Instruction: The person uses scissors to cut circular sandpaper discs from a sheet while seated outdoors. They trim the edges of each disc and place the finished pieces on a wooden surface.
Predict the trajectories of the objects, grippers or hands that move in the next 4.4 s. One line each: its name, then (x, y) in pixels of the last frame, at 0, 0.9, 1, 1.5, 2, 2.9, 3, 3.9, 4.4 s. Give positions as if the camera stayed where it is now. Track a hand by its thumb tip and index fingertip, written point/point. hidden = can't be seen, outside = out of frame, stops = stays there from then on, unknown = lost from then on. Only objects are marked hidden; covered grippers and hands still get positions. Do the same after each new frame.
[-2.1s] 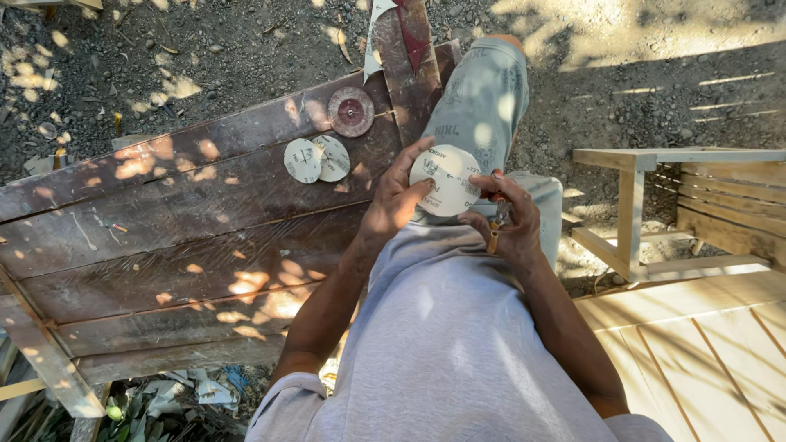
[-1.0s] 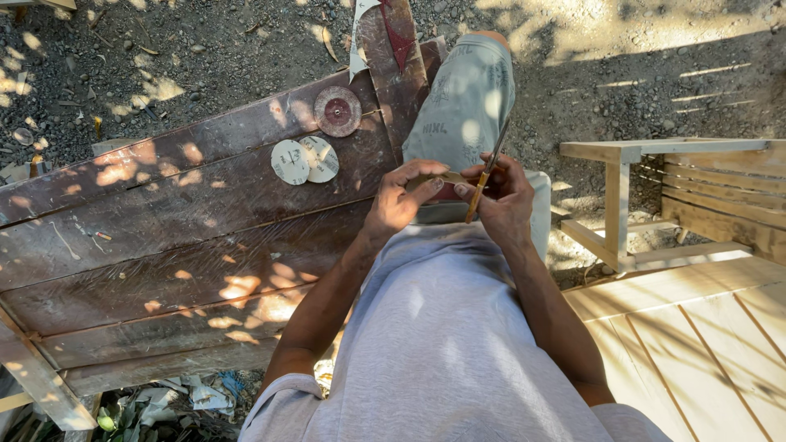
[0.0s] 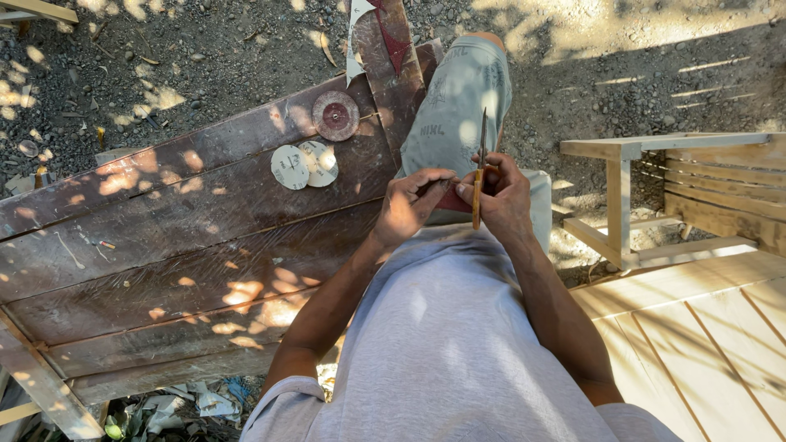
left hand: (444, 186)/(452, 174) (448, 185)/(455, 172) (449, 186)/(455, 172) (449, 182)/(454, 170) (454, 184)/(457, 171) (456, 182)/(457, 168) (457, 197)/(445, 163) (454, 205)/(444, 174) (455, 215)/(454, 199)

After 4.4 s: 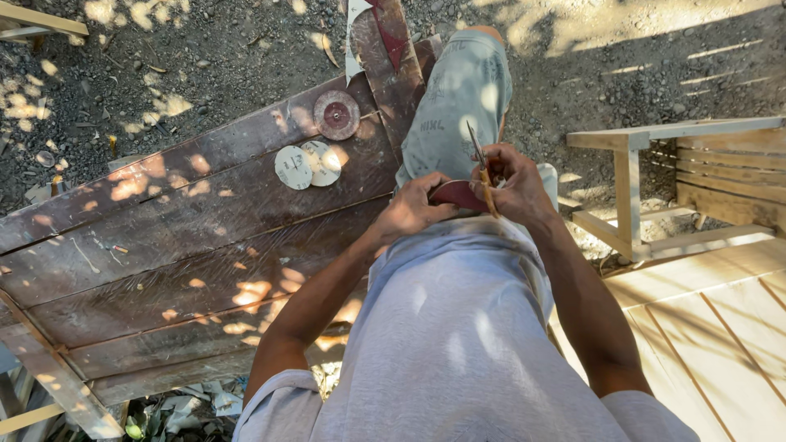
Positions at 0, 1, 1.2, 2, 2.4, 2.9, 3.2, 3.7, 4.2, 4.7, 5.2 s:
red sandpaper disc with white printed back: (456, 195) (450, 197) (454, 200) (458, 197) (461, 197) (449, 139) (455, 128) (455, 137) stops
orange-handled scissors: (483, 171) (469, 184) (474, 184) (481, 176) (485, 173) (515, 192) (477, 194) (471, 189) (469, 187) stops
left hand: (454, 214)/(453, 198) (459, 213)/(452, 192) (460, 219)/(456, 198) (460, 214)/(457, 194) (465, 212)/(461, 187) (442, 147)/(445, 143) (444, 139)/(447, 132) (447, 148)/(446, 142) stops
right hand: (470, 191)/(475, 161) (458, 200)/(462, 170) (461, 202)/(464, 172) (470, 192)/(474, 162) (471, 191)/(476, 160) (502, 187)/(497, 177) (457, 208)/(465, 180) (452, 201)/(456, 170) (447, 199)/(455, 166) stops

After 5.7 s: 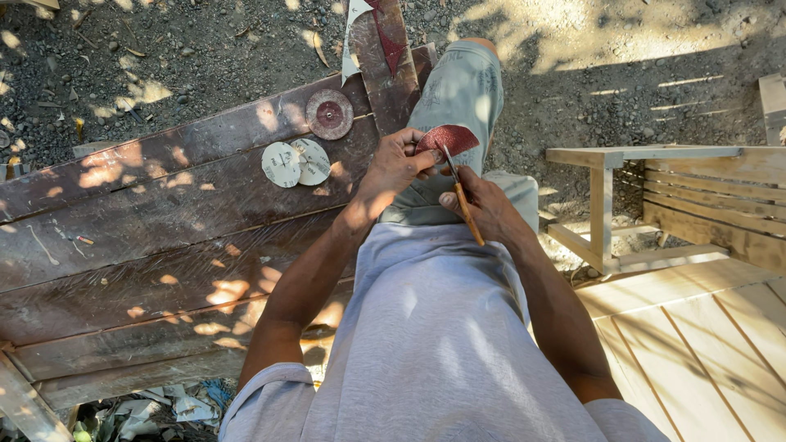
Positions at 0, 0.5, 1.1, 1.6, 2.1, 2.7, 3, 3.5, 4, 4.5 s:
red sandpaper disc with white printed back: (446, 141) (444, 141) (447, 146) (448, 150) (430, 123) (444, 136) (445, 137) (443, 136) (449, 132) (457, 140)
left hand: (438, 152)/(437, 147) (435, 151)/(433, 139) (432, 149)/(432, 146) (436, 154)/(435, 153) (417, 123)/(423, 126) (429, 139)/(432, 138) (430, 141)/(433, 141) (428, 140)/(432, 141) (436, 145)/(427, 121) (441, 145)/(441, 117)
right hand: (438, 196)/(446, 176) (437, 195)/(444, 178) (442, 192)/(442, 180) (441, 190)/(445, 192) (446, 208)/(448, 186) (443, 193)/(438, 168) (441, 191)/(438, 169) (430, 178)/(435, 173) (454, 201)/(447, 168) (458, 199)/(453, 172)

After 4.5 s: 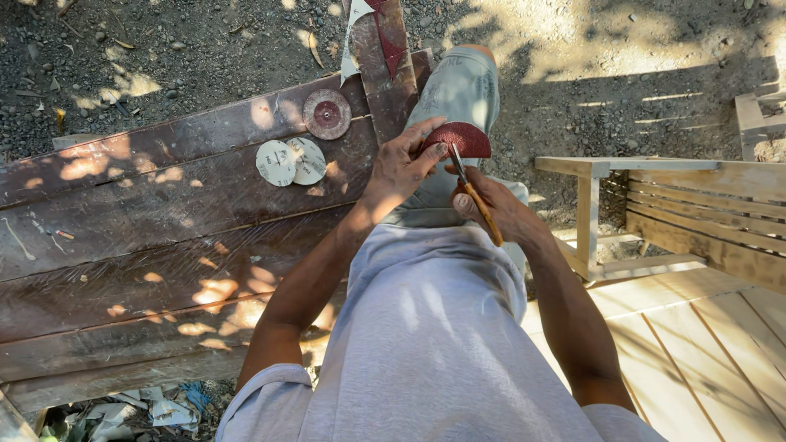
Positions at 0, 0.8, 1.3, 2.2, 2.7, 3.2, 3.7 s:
red sandpaper disc with white printed back: (457, 141) (456, 153) (453, 155) (445, 161) (441, 171) (428, 151) (431, 142)
orange-handled scissors: (469, 189) (467, 196) (465, 196) (475, 171) (494, 180) (465, 208) (447, 208)
left hand: (441, 146)/(441, 118) (444, 160)/(447, 126) (441, 162)/(446, 132) (446, 167)/(441, 134) (429, 147)/(438, 145) (420, 123)/(418, 130) (423, 117)/(419, 116)
right hand: (457, 199)/(451, 174) (451, 203)/(449, 189) (450, 204)/(450, 195) (451, 177)/(466, 153) (461, 181)/(476, 161) (452, 211)/(449, 195) (435, 208)/(425, 205)

